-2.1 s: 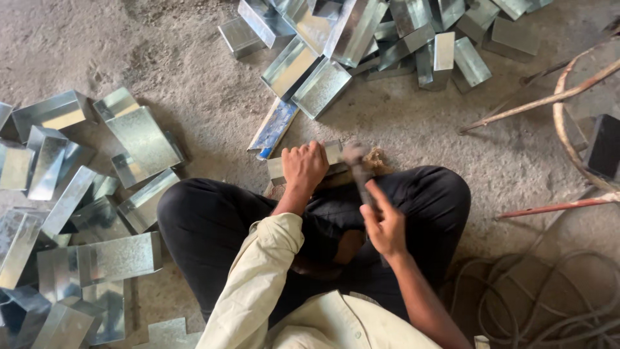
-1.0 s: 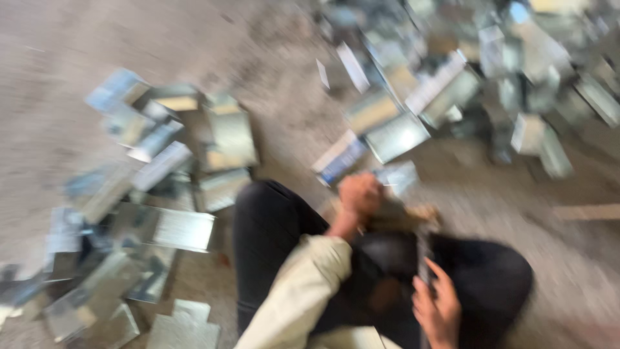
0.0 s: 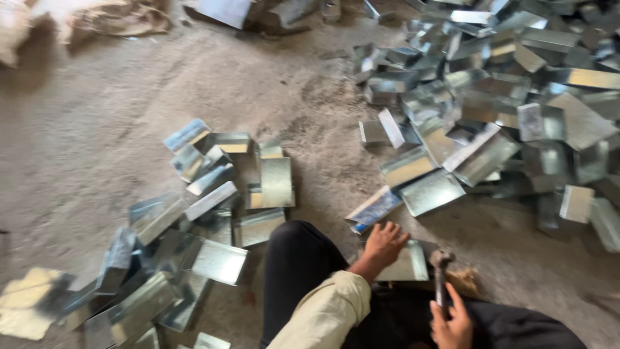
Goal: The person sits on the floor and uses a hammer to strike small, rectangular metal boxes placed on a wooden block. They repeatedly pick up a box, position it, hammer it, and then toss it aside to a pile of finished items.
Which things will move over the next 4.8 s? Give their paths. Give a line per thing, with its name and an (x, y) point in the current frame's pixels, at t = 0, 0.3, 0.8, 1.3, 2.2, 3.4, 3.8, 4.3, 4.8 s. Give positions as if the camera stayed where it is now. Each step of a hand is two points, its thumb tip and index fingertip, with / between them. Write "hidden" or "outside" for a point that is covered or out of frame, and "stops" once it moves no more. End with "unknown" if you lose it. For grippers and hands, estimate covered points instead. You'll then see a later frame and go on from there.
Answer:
ball-peen hammer: (440, 281) (444, 281) (444, 268) (443, 263) (490, 264) (462, 265) (462, 261) (460, 280) (435, 270)
rectangular sheet-metal box: (399, 260) (393, 261) (384, 257) (384, 244) (421, 246) (390, 244) (391, 242) (388, 233) (388, 223)
left hand: (397, 248)/(408, 233) (386, 248)/(394, 234) (388, 242)/(398, 231) (401, 241)/(403, 236) (403, 251)/(405, 229) (403, 239)/(406, 232) (401, 238)/(405, 231) (395, 233)/(404, 216) (405, 252)/(397, 242)
right hand: (430, 300)/(445, 280) (435, 304)/(451, 286) (436, 287)/(450, 269) (439, 283)/(454, 263) (474, 304)/(501, 278) (456, 286)/(468, 267) (456, 288)/(469, 271) (452, 304)/(469, 283) (431, 286)/(441, 265)

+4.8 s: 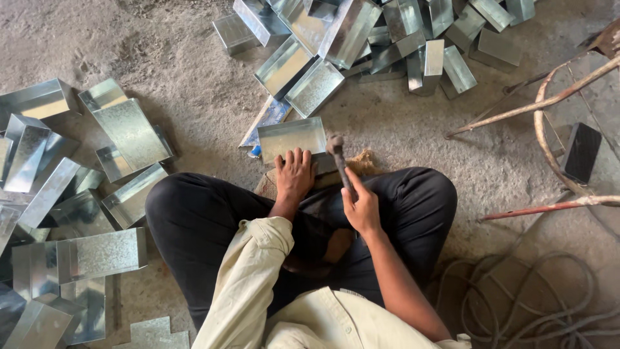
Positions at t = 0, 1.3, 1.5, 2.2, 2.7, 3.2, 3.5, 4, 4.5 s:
ball-peen hammer: (343, 171) (362, 190) (358, 202) (330, 192) (338, 203) (344, 190) (340, 193) (340, 195) (330, 191)
rectangular sheet-metal box: (292, 142) (323, 148) (320, 148) (320, 152) (318, 141) (290, 165) (291, 172) (311, 98) outside
rectangular sheet-metal box: (102, 254) (102, 254) (102, 254) (102, 254) (102, 254) (102, 254) (102, 254) (102, 254) (108, 265)
left hand: (315, 164)/(305, 157) (291, 145)/(300, 162) (289, 146)/(300, 166) (287, 147)/(297, 166) (292, 148)/(294, 157) (287, 151)/(280, 137) (275, 164)/(272, 168) (274, 80)/(255, 55) (92, 236)/(54, 244)
right hand: (343, 186)/(346, 165) (353, 227)/(374, 199) (347, 228)/(367, 199) (330, 211)/(334, 184) (336, 222)/(344, 194) (335, 199)/(346, 180) (330, 202)/(342, 183) (331, 204)/(341, 184) (320, 201)/(330, 181)

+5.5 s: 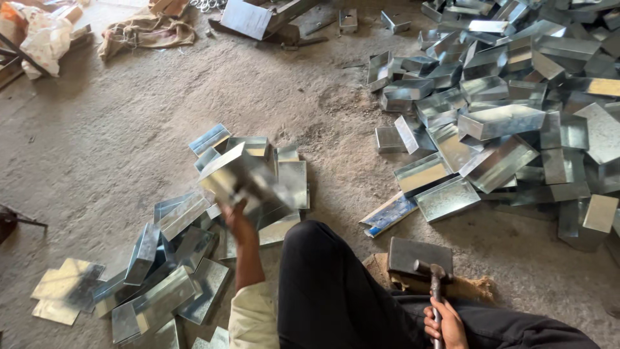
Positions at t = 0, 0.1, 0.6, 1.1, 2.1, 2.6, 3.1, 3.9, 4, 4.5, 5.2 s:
ball-peen hammer: (436, 293) (436, 291) (456, 302) (465, 284) (472, 275) (504, 260) (440, 258) (536, 304) (539, 309) (494, 298) (473, 333)
rectangular sheet-metal box: (238, 179) (279, 173) (408, 263) (402, 266) (405, 250) (445, 250) (444, 256) (420, 237) (420, 241) (415, 243) (426, 253)
left hand: (240, 198)/(217, 192) (265, 174)/(249, 165) (409, 245)/(410, 244) (404, 253)/(415, 244) (423, 247)/(425, 244) (420, 254)/(423, 236) (424, 263)/(424, 243) (438, 271)/(430, 251) (435, 276)/(425, 258) (434, 255)/(420, 251) (434, 240)/(420, 255)
right hand: (433, 296)/(430, 293) (435, 296)/(432, 293) (442, 304)/(451, 296) (451, 298)/(474, 284) (461, 291)/(485, 273) (485, 293)/(521, 268) (440, 276)/(446, 249) (516, 333)/(548, 314) (511, 334)/(553, 324) (483, 320)/(511, 299) outside/(479, 331)

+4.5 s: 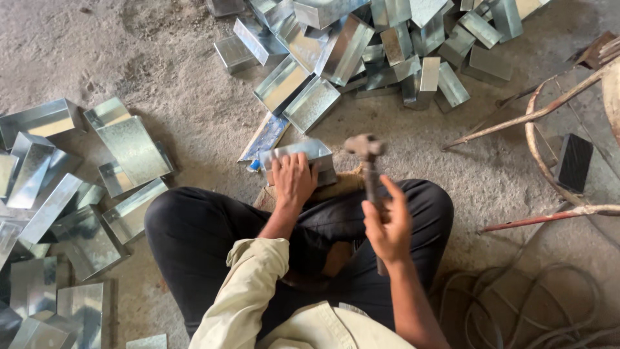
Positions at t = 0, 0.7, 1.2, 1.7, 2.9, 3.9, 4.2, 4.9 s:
ball-peen hammer: (371, 182) (364, 215) (338, 199) (334, 201) (364, 183) (371, 161) (371, 166) (311, 164)
rectangular sheet-metal box: (296, 158) (309, 164) (316, 157) (318, 159) (304, 179) (293, 161) (316, 158) (324, 153)
left hand: (316, 161)/(303, 163) (311, 148)/(305, 167) (289, 160)/(297, 174) (292, 158)/(297, 172) (295, 165)/(303, 155) (300, 155)/(301, 150) (302, 169)/(291, 147) (309, 170)/(300, 148)
right hand: (368, 205)/(383, 177) (360, 237)/(368, 211) (340, 224)/(336, 212) (340, 220)/(340, 192) (358, 202)/(371, 182) (366, 182)/(375, 157) (368, 202)/(383, 167) (317, 180)/(316, 150)

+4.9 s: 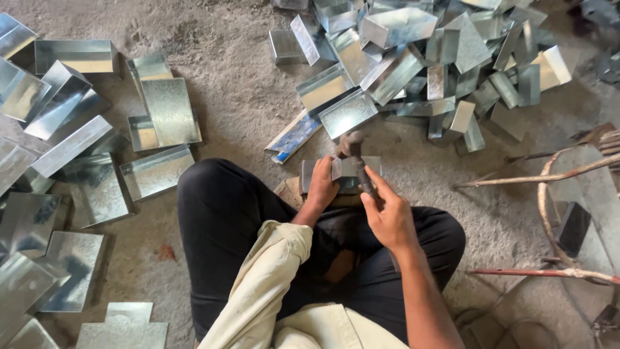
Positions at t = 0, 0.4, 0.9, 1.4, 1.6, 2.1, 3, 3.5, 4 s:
ball-peen hammer: (362, 174) (369, 178) (393, 184) (371, 200) (381, 190) (385, 194) (377, 187) (394, 177) (394, 198)
rectangular sheet-metal box: (355, 168) (351, 166) (327, 168) (323, 151) (319, 154) (323, 151) (318, 168) (324, 166) (347, 143)
left hand: (335, 180)/(333, 157) (331, 179)/(330, 158) (328, 167)/(330, 159) (337, 164)/(333, 147) (341, 182)/(329, 170) (340, 169)/(328, 165) (346, 150)/(323, 165) (347, 151)/(328, 162) (332, 143)/(329, 156)
right hand: (364, 191)/(371, 163) (368, 199)/(378, 170) (384, 205)/(397, 183) (364, 208)/(375, 191) (375, 205)/(385, 188) (380, 212)/(392, 190) (377, 202)/(383, 186) (390, 191)/(397, 174) (391, 222)/(403, 196)

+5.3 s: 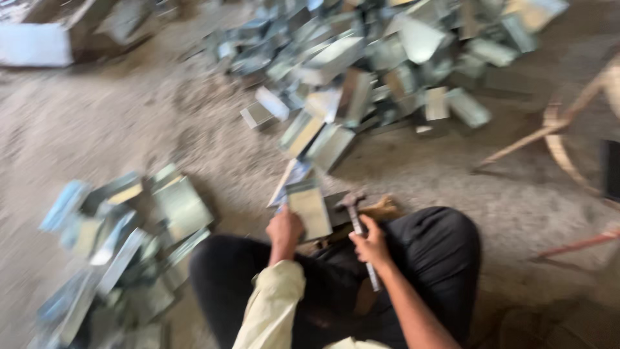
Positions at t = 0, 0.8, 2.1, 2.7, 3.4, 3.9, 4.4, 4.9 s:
ball-peen hammer: (357, 228) (368, 206) (360, 202) (364, 208) (359, 221) (352, 235) (349, 211) (367, 194)
rectangular sheet-metal box: (79, 286) (79, 286) (106, 295) (180, 308) (180, 200) (314, 221) (318, 217) (305, 203)
left hand: (293, 216)/(288, 212) (181, 173)/(142, 160) (125, 307)/(85, 298) (205, 299)/(177, 311) (149, 228)/(140, 205) (306, 204)/(312, 194) (306, 207)/(318, 194) (314, 197)/(314, 191)
right hand: (352, 235)/(359, 217) (363, 219)/(369, 199) (350, 215)/(365, 197) (354, 216)/(362, 198) (355, 239)/(366, 213) (347, 241)/(356, 218) (346, 218)/(354, 199) (361, 211)/(373, 186)

